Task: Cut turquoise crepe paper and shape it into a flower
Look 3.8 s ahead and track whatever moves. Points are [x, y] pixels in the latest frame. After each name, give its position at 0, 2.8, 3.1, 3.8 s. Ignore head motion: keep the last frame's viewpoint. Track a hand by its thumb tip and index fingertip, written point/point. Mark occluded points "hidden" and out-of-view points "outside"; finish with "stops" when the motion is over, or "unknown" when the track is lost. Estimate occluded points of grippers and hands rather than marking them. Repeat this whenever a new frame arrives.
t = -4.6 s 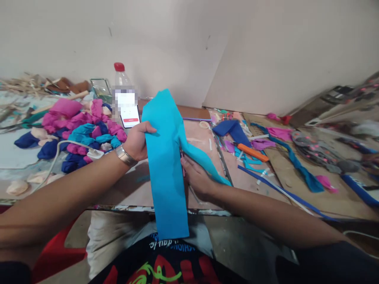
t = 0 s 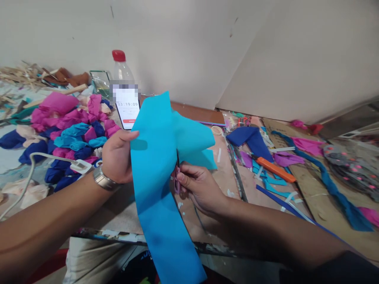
left hand: [145, 131]/[158, 118] [155, 145]/[168, 131] unknown
right hand: [176, 174]/[175, 182] [179, 169]/[179, 183] stops

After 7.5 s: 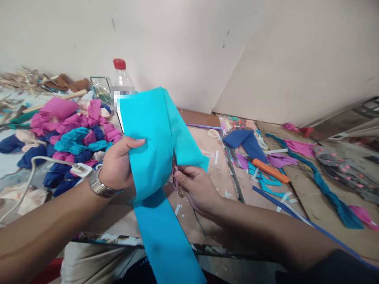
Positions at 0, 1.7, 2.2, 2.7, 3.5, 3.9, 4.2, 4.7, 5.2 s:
turquoise crepe paper: hidden hidden [155, 154] [157, 157] [160, 161] [164, 165] [162, 171] [151, 165] [141, 169]
small pink-handled scissors: [175, 170] [177, 169] [176, 166] [174, 165] [180, 164] [181, 163] [181, 164] [173, 174] [170, 168]
right hand: [174, 171]/[173, 179] [176, 169]/[177, 185] [177, 169]/[172, 174] [176, 171]/[171, 166] [181, 166]/[176, 170] [181, 166]/[177, 168] [182, 167]/[178, 171] [173, 183]/[169, 172] [170, 175]/[168, 171]

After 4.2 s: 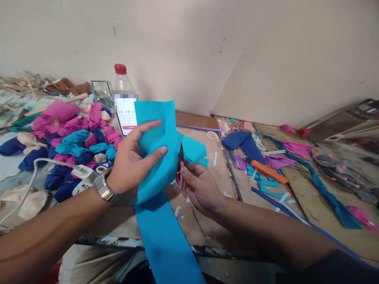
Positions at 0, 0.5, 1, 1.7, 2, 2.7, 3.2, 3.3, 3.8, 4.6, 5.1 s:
turquoise crepe paper: [162, 172] [152, 166] [142, 170] [143, 184] [141, 178] [142, 182] [143, 179] [149, 180] [140, 196] [141, 193] [137, 185]
small pink-handled scissors: [180, 165] [173, 175] [170, 170] [185, 193] outside outside outside outside outside [171, 193] [164, 181]
left hand: [169, 152]/[157, 120] [156, 127]/[151, 118] [130, 109]/[99, 64] [129, 94]/[117, 67] [119, 65]/[108, 29] [140, 104]/[139, 78] [135, 72]/[134, 34] [149, 86]/[151, 56] [149, 78]/[158, 43] [152, 137]/[146, 129] [132, 148]/[147, 120]
right hand: [181, 168]/[177, 173] [173, 184]/[169, 174] [169, 176]/[167, 172] [190, 201]/[178, 194] outside outside outside outside outside [166, 202]/[163, 194] [165, 195]/[159, 183]

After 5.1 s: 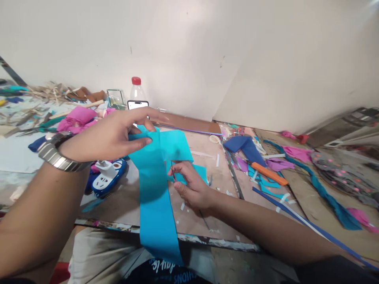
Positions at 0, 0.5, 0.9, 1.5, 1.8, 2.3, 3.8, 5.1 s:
turquoise crepe paper: [154, 172] [155, 168] [157, 165] [159, 163] [162, 163] [160, 163] stops
small pink-handled scissors: [174, 174] [179, 170] [181, 166] [176, 170] [176, 176] [184, 169] [168, 177] [169, 175]
right hand: [175, 184]/[168, 176] [177, 178]/[173, 170] [180, 171]/[177, 162] [179, 173]/[170, 169] [181, 174]/[170, 179] [182, 170]/[177, 178] [171, 180]/[162, 180] [173, 176]/[165, 183]

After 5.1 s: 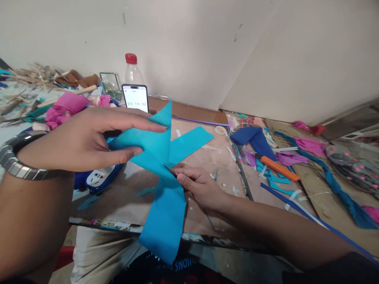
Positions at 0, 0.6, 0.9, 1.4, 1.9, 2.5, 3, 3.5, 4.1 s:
turquoise crepe paper: [160, 162] [160, 162] [161, 162] [162, 161] [162, 163] [162, 168] [163, 170] [166, 173] [167, 175]
left hand: [142, 152]/[164, 132] [143, 152]/[165, 131] [143, 152]/[165, 130] [146, 153]/[168, 132] [148, 154]/[172, 134] [153, 157]/[177, 137] [155, 159]/[180, 139] [158, 161]/[183, 142] [161, 163]/[186, 145]
right hand: [177, 174]/[167, 181] [176, 172]/[167, 181] [175, 173]/[166, 177] [175, 173]/[168, 182] [174, 174]/[169, 180] [174, 173]/[167, 178] [173, 173]/[163, 171] [174, 172]/[165, 171] [174, 171]/[167, 177]

